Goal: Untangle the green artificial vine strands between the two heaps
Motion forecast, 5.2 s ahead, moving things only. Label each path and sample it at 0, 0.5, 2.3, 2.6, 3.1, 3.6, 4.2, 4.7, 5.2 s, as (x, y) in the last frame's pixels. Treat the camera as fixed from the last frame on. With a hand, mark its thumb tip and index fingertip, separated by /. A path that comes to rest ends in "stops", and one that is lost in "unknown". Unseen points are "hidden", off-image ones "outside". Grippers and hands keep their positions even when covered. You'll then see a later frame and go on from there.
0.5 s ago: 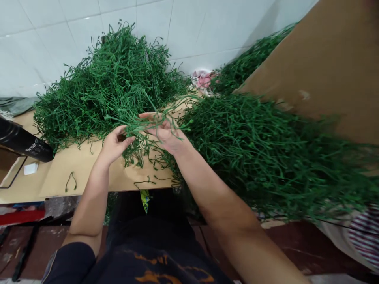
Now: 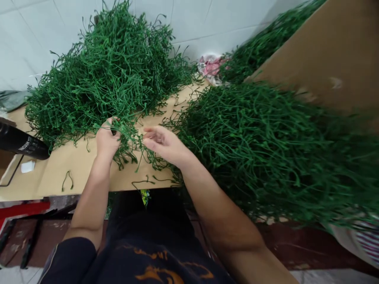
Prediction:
tangled bunch of green vine strands: (128, 127) (124, 130) (121, 132) (124, 130) (127, 130) (129, 131) (125, 126) (123, 129) (125, 125)
single green vine strand: hidden hidden (156, 146) (304, 124) hidden hidden hidden hidden hidden
right hand: (142, 141)/(142, 133) (154, 131)/(150, 145) (166, 152)/(167, 165) (223, 125)/(272, 86) (158, 135)/(158, 143) (160, 144)/(164, 154) (253, 95)/(251, 95) (148, 130)/(152, 135) (157, 124)/(161, 127)

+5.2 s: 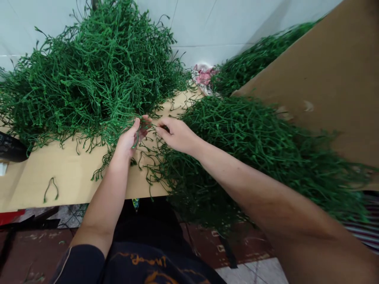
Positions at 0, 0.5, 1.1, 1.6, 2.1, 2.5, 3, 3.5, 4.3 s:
tangled bunch of green vine strands: (121, 128) (117, 130) (122, 130) (122, 130) (124, 131) (124, 128) (126, 129) (127, 129) (130, 128)
single green vine strand: hidden hidden hidden hidden hidden hidden hidden (152, 129) (164, 122)
left hand: (138, 118)/(147, 117) (124, 117)/(132, 121) (138, 120)/(147, 120) (139, 119)/(150, 118) (139, 123)/(147, 123) (136, 119)/(148, 123) (146, 120)/(159, 122) (145, 119)/(161, 117) (150, 122)/(153, 125)
right hand: (157, 129)/(161, 133) (171, 144)/(176, 151) (142, 131)/(146, 134) (140, 134)/(149, 139) (148, 147)/(155, 150) (187, 132)/(195, 141) (167, 134)/(170, 125) (154, 135)/(155, 136) (164, 122)/(166, 125)

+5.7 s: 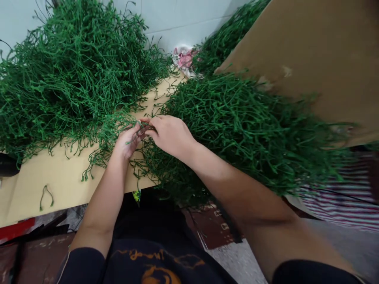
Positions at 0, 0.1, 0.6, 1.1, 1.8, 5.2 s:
tangled bunch of green vine strands: (117, 129) (117, 129) (118, 127) (120, 129) (123, 125) (108, 126)
left hand: (141, 121)/(144, 121) (141, 120)/(142, 121) (137, 117)/(142, 118) (152, 129)/(149, 130) (133, 118)/(133, 125) (121, 117)/(128, 117)
right hand: (148, 132)/(150, 130) (149, 131)/(149, 133) (157, 129)/(158, 136) (146, 125)/(148, 127) (145, 133)/(148, 139) (110, 145)/(110, 147)

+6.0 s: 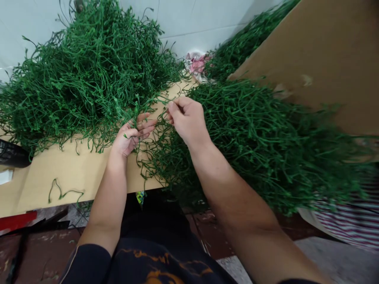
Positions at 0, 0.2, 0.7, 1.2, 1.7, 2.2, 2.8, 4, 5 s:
tangled bunch of green vine strands: (130, 118) (132, 118) (134, 120) (139, 119) (138, 121) (136, 123) (132, 125) (134, 122) (130, 123)
left hand: (141, 136)/(149, 117) (144, 135)/(151, 118) (154, 136)/(155, 122) (137, 115)/(141, 118) (138, 115)/(145, 116) (137, 117)/(137, 120) (140, 121)/(139, 126) (138, 112)/(145, 120) (127, 115)/(133, 124)
right hand: (168, 101)/(167, 113) (165, 105)/(169, 102) (145, 124)/(143, 123) (145, 119)/(142, 124) (142, 125)/(138, 130) (144, 127)/(139, 130) (145, 148)/(143, 155) (168, 116)/(164, 125) (145, 154)/(145, 163)

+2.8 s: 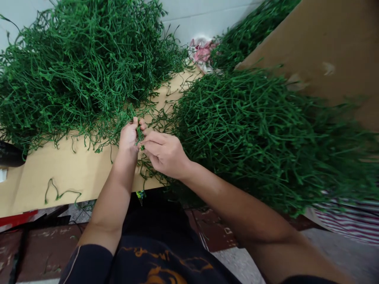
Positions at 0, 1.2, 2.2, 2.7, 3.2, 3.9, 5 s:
tangled bunch of green vine strands: (130, 121) (133, 118) (129, 119) (128, 115) (133, 112) (130, 113) (135, 115)
left hand: (139, 116)/(139, 122) (137, 107)/(145, 115) (126, 110)/(132, 120) (131, 105)/(133, 118) (137, 106)/(139, 114) (134, 108)/(132, 115) (140, 106)/(141, 121)
right hand: (145, 147)/(143, 154) (171, 111)/(166, 121) (145, 155)/(146, 164) (244, 95)/(263, 76) (150, 132)/(153, 134) (156, 142)/(161, 161) (151, 130)/(156, 136)

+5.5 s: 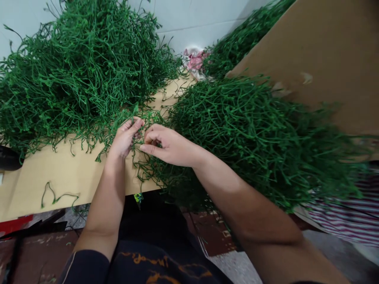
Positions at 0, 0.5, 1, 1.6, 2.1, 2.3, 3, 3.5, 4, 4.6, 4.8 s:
tangled bunch of green vine strands: (133, 121) (132, 119) (126, 119) (128, 118) (127, 121) (119, 123) (133, 119) (128, 125) (134, 118) (129, 125) (129, 129)
single green vine strand: hidden hidden hidden (144, 131) (161, 116) (219, 116) hidden hidden hidden hidden hidden
left hand: (144, 118)/(141, 124) (140, 117)/(138, 121) (140, 115)/(136, 126) (139, 115)/(137, 123) (137, 110)/(138, 124) (117, 110)/(123, 123) (133, 111)/(132, 130) (110, 116)/(118, 116) (142, 122)/(133, 125) (138, 134)/(139, 145) (139, 139)/(138, 149)
right hand: (140, 147)/(150, 150) (151, 128)/(148, 138) (203, 106)/(215, 92) (143, 131)/(143, 140) (156, 115)/(151, 129) (257, 64)/(230, 104) (139, 123)/(141, 121) (136, 129)/(138, 128) (136, 114)/(140, 117) (133, 112)/(138, 119) (132, 110)/(136, 117)

